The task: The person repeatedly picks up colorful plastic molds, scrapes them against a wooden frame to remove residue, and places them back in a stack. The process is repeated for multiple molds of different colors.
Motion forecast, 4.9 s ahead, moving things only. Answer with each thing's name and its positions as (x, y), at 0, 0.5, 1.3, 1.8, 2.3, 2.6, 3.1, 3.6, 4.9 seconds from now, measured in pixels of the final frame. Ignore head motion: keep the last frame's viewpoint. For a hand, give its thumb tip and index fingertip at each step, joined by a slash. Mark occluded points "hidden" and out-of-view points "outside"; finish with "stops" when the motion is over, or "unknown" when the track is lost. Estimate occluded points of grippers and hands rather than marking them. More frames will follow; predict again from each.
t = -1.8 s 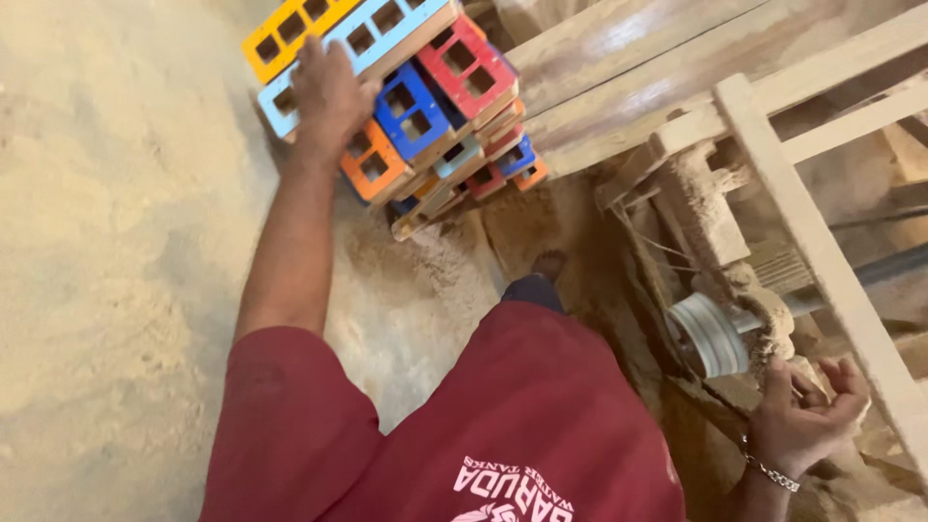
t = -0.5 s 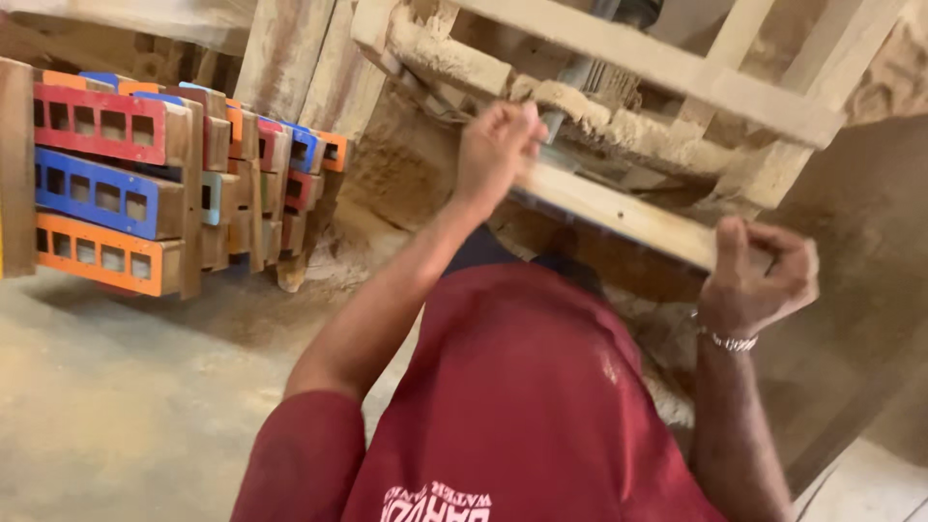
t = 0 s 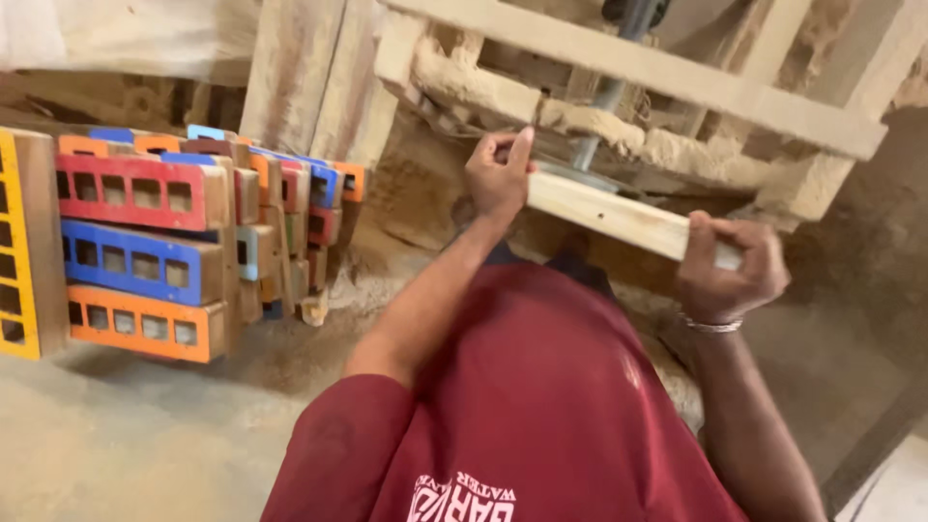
light blue wooden mold with square holes: (626, 220) (479, 175) (532, 197) (488, 167) (712, 145) (758, 242) (640, 224) (511, 180) (482, 210)
left hand: (525, 126)/(520, 138) (378, 112)/(376, 128) (395, 151)/(443, 160) (383, 143)/(440, 147) (597, 237)/(600, 169) (615, 239)/(619, 197) (558, 214)/(564, 184) (450, 189)/(439, 148) (392, 175)/(445, 185)
right hand: (705, 204)/(721, 221) (557, 154)/(560, 163) (527, 203)/(547, 179) (506, 190)/(530, 151) (641, 201)/(652, 177) (905, 245)/(896, 238) (727, 207)/(731, 211) (587, 147)/(589, 155) (503, 224)/(538, 186)

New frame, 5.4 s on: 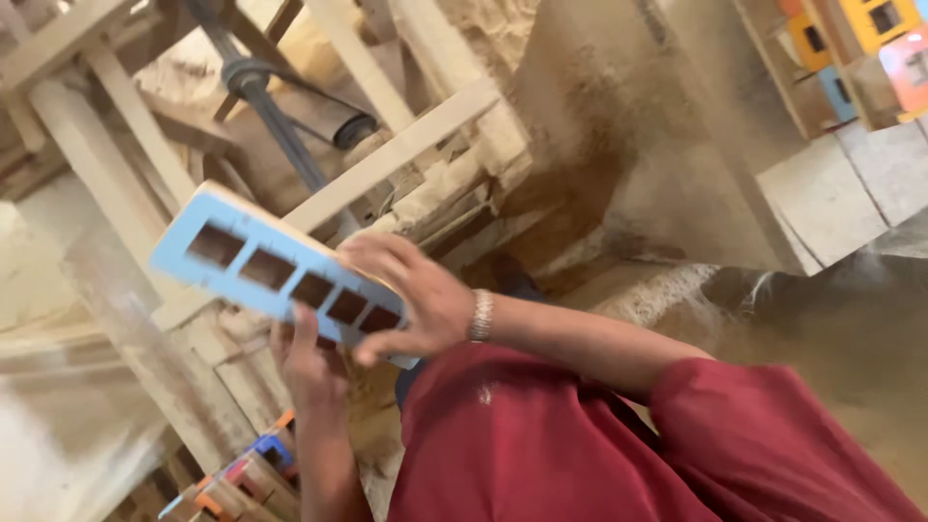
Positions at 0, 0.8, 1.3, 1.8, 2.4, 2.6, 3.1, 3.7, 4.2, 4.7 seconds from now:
light blue wooden mold with square holes: (290, 278) outside hidden hidden hidden hidden hidden hidden hidden hidden
yellow wooden mold with square holes: hidden hidden hidden outside outside (238, 421) (485, 274) (444, 259) (403, 293) (331, 348)
left hand: (303, 314)/(301, 290) (533, 213)/(543, 214) (445, 318)/(455, 308) outside outside (308, 445)/(271, 456) (509, 289)/(489, 257) (374, 260)/(385, 265) (348, 299)/(358, 308) (232, 429)/(252, 414)
right hand: (363, 366)/(341, 269) (834, 48)/outside unknown

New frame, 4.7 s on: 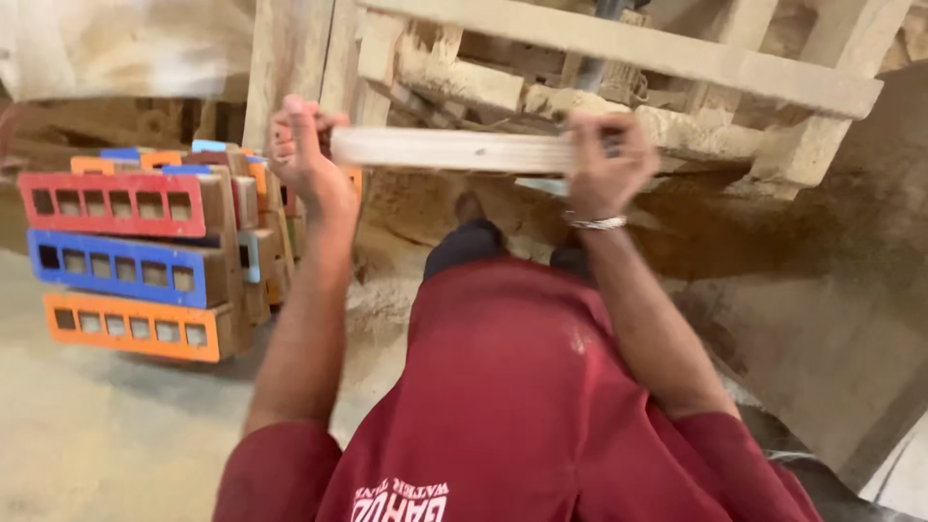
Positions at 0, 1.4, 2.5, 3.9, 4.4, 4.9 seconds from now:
yellow wooden mold with square holes: (464, 151) (461, 154) (607, 213) (488, 196) (437, 207) (536, 151)
left hand: (292, 110)/(314, 117) (358, 124)/(426, 133) (545, 217)/(540, 180) (365, 148)/(403, 160) (348, 166)/(387, 178) (500, 191)/(510, 173)
right hand: (583, 120)/(592, 135) (485, 173)/(504, 137) (709, 218)/(697, 218) (479, 226)/(519, 196) (475, 211)/(487, 187) (544, 311)/(615, 220)

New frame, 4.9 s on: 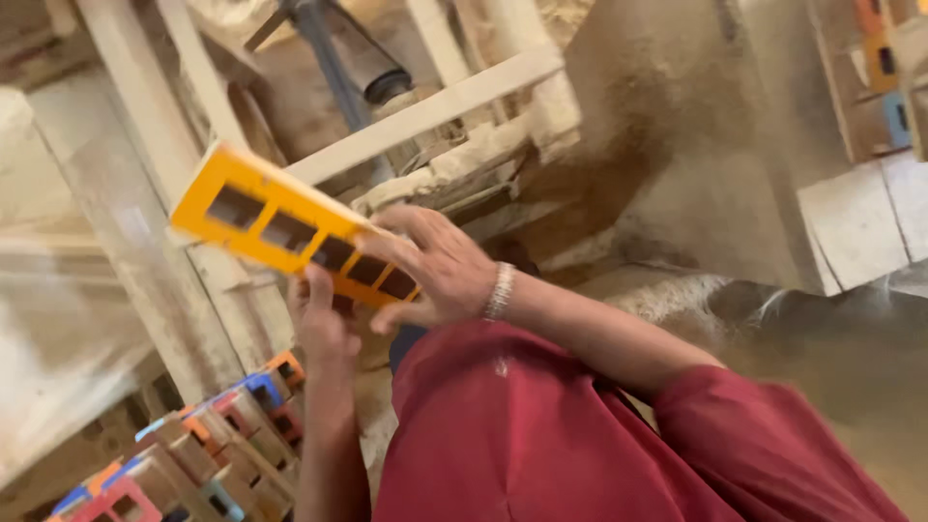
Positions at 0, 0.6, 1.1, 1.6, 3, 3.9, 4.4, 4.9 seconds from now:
yellow wooden mold with square holes: (302, 239) (866, 22) outside hidden hidden hidden hidden hidden
red wooden mold with square holes: (113, 507) hidden hidden (167, 438) (419, 241) (511, 212) (477, 227) (386, 287)
left hand: (322, 276)/(324, 259) (593, 165)/(597, 168) (473, 260)/(480, 259) (218, 415)/(187, 431) (450, 318)/(369, 315) (390, 221)/(392, 225) (364, 241)/(366, 248) (272, 313)/(274, 325)
right hand: (381, 334)/(363, 244) (770, 116)/(832, 57) (879, 30)/outside (606, 96)/(623, 57) (491, 244)/(483, 221) (540, 175)/(543, 173) (501, 185)/(508, 188) (418, 225)/(423, 227)

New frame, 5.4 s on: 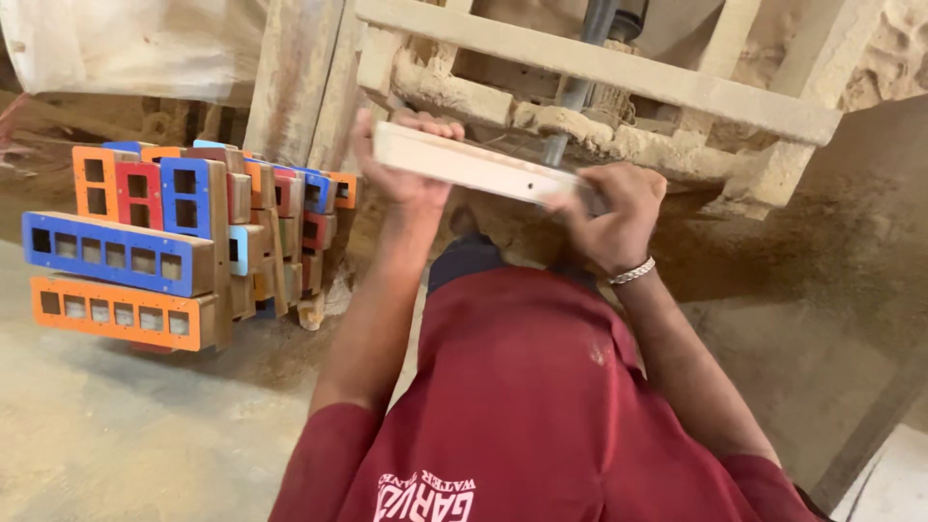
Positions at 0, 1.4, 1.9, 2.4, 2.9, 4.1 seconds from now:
red wooden mold with square holes: (486, 170) (666, 156) (613, 197) (492, 180) (520, 155) (449, 181)
left hand: (363, 117)/(413, 136) (537, 192)/(529, 147) (536, 196)/(526, 157) (440, 187)/(431, 154) (355, 122)/(396, 82) (363, 151)/(403, 155)
right hand: (557, 194)/(589, 179) (685, 205)/(700, 187) (702, 191)/(700, 207) (571, 168)/(570, 182) (661, 150)/(653, 178) (479, 190)/(497, 157)

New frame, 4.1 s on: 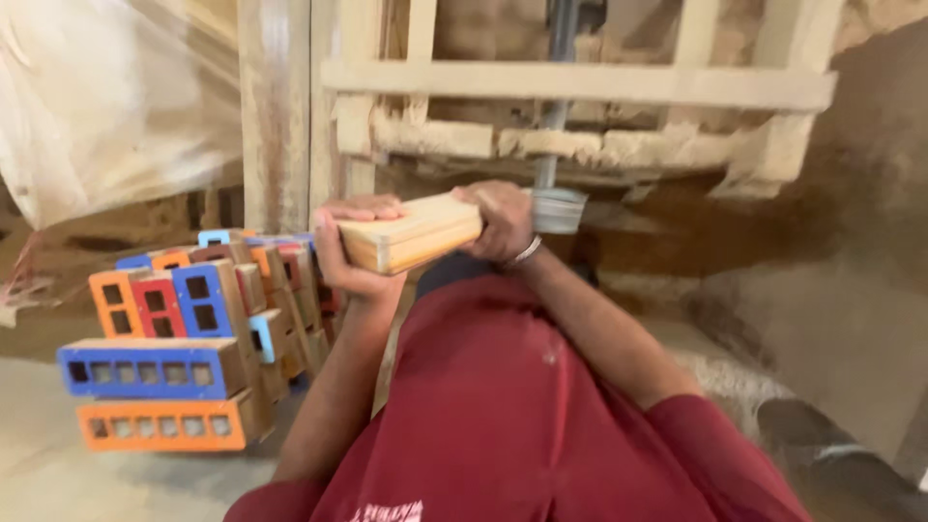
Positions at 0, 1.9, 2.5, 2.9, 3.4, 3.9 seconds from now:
dark blue wooden mold with square holes: (145, 371) (145, 371) (237, 459) (264, 494) (581, 427) (690, 437)
left hand: (321, 225)/(361, 220) (642, 317)/(640, 320) (346, 401)/(281, 411) (373, 414)/(321, 419) (668, 408)/(596, 363) (566, 292)/(577, 284)
right hand: (447, 232)/(458, 197) outside (724, 328)/(756, 286) (651, 375)/(649, 346) (672, 338)/(675, 300) (801, 357)/(791, 331)

